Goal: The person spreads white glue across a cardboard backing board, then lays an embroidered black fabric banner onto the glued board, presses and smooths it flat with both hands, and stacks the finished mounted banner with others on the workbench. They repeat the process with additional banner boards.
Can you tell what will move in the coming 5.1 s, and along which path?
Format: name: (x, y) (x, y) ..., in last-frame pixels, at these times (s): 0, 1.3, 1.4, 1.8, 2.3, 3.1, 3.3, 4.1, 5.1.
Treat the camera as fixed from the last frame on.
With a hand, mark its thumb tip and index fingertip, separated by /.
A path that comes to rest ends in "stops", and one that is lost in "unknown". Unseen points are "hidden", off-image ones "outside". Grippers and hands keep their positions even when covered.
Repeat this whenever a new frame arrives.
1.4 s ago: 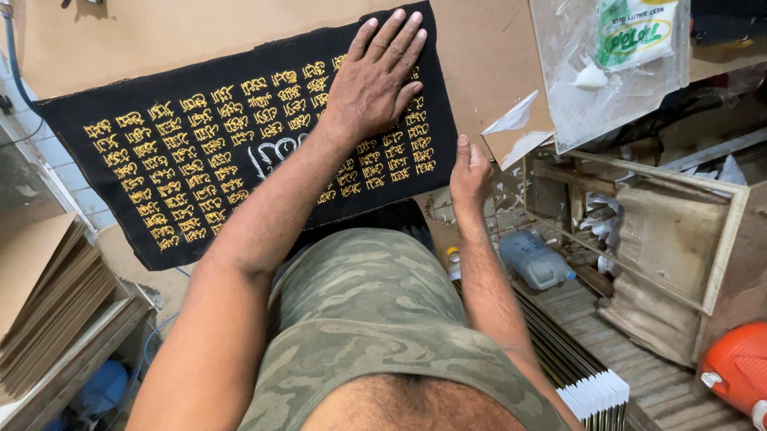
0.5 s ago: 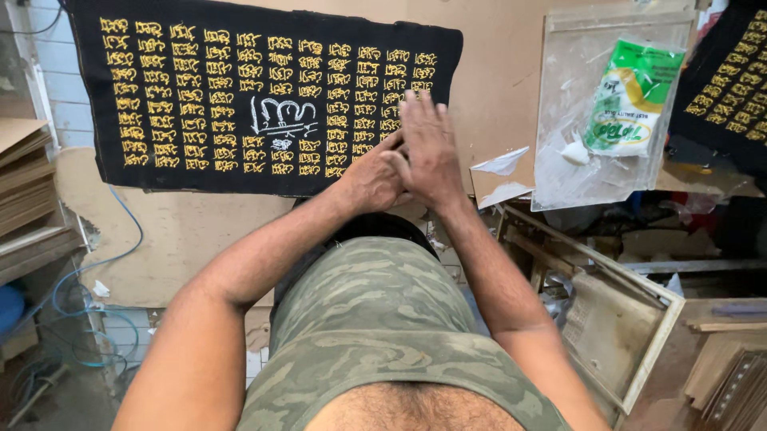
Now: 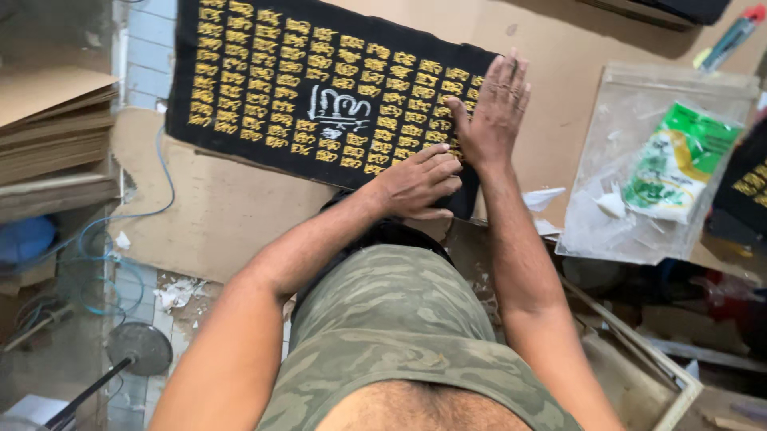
black gold-embroidered banner on backing board: (336, 96) (335, 98) (337, 97) (334, 96) (326, 93) (331, 94) (328, 90) (322, 91) (292, 73)
left hand: (450, 214)/(461, 174) outside/(183, 23) outside/(184, 24) outside/(187, 28) outside/(191, 28) outside/(197, 26) outside/(196, 15) outside outside
right hand: (450, 99)/(504, 60) (428, 119)/(494, 99) (429, 119)/(494, 100) (429, 120)/(492, 95) (235, 111)/(286, 52) (219, 77)/(282, 26) (186, 74)/(237, 15) (185, 75)/(232, 16) (158, 57)/outside

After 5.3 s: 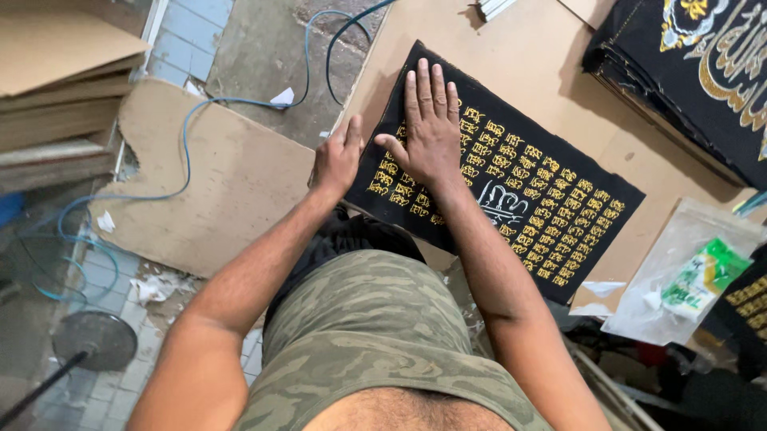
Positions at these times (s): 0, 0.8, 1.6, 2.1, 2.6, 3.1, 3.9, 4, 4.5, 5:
black gold-embroidered banner on backing board: (491, 182) (464, 190) (469, 197) (489, 183) (496, 183) (491, 188) (488, 191) (490, 190) (493, 193) (499, 195)
left hand: (360, 115)/(360, 141) (348, 185)/(343, 194) (344, 187)/(343, 194) (348, 186)/(334, 183) (450, 206)/(452, 161) (446, 207)/(449, 161) (489, 170)/(490, 115) (494, 166)/(497, 112) (474, 149)/(470, 84) (431, 141)/(413, 76)
right hand: (374, 135)/(415, 73) (362, 145)/(408, 73) (354, 253)/(352, 171) (390, 273)/(371, 228) (472, 199)/(505, 157) (467, 235)/(524, 206) (471, 201)/(522, 159) (489, 199)/(542, 156) (594, 208)/(646, 196) (591, 205)/(644, 199)

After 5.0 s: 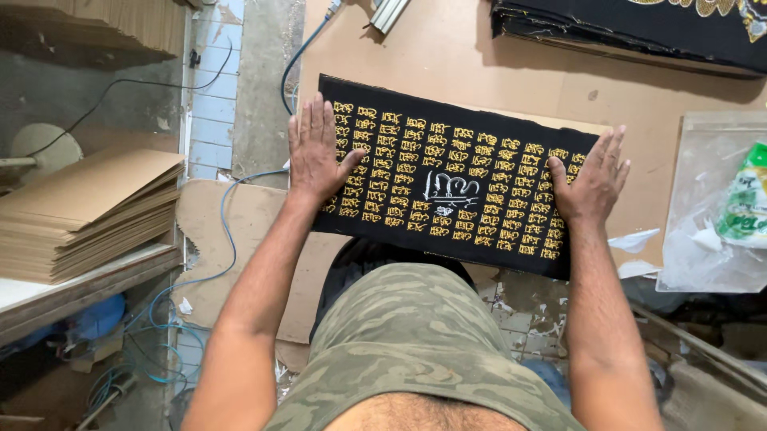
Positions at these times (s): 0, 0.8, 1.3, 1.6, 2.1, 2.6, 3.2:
black gold-embroidered banner on backing board: (453, 180) (444, 182) (445, 181) (440, 200) (438, 203) (581, 48) outside
small cardboard glue spreader: (635, 254) (635, 254) (635, 254) (635, 254) (631, 256) (704, 298) (726, 352)
left hand: (361, 152)/(322, 104) (398, 238)/(386, 189) (395, 247)/(384, 193) (382, 255)/(339, 238) (433, 258)/(426, 241) (587, 142)/(560, 116) outside/(661, 9)
right hand: (551, 157)/(613, 132) (426, 208)/(475, 166) (541, 250)/(603, 231) (599, 292)/(633, 286) (637, 273)/(628, 269) (700, 325)/(704, 308) (714, 370)/(718, 364)

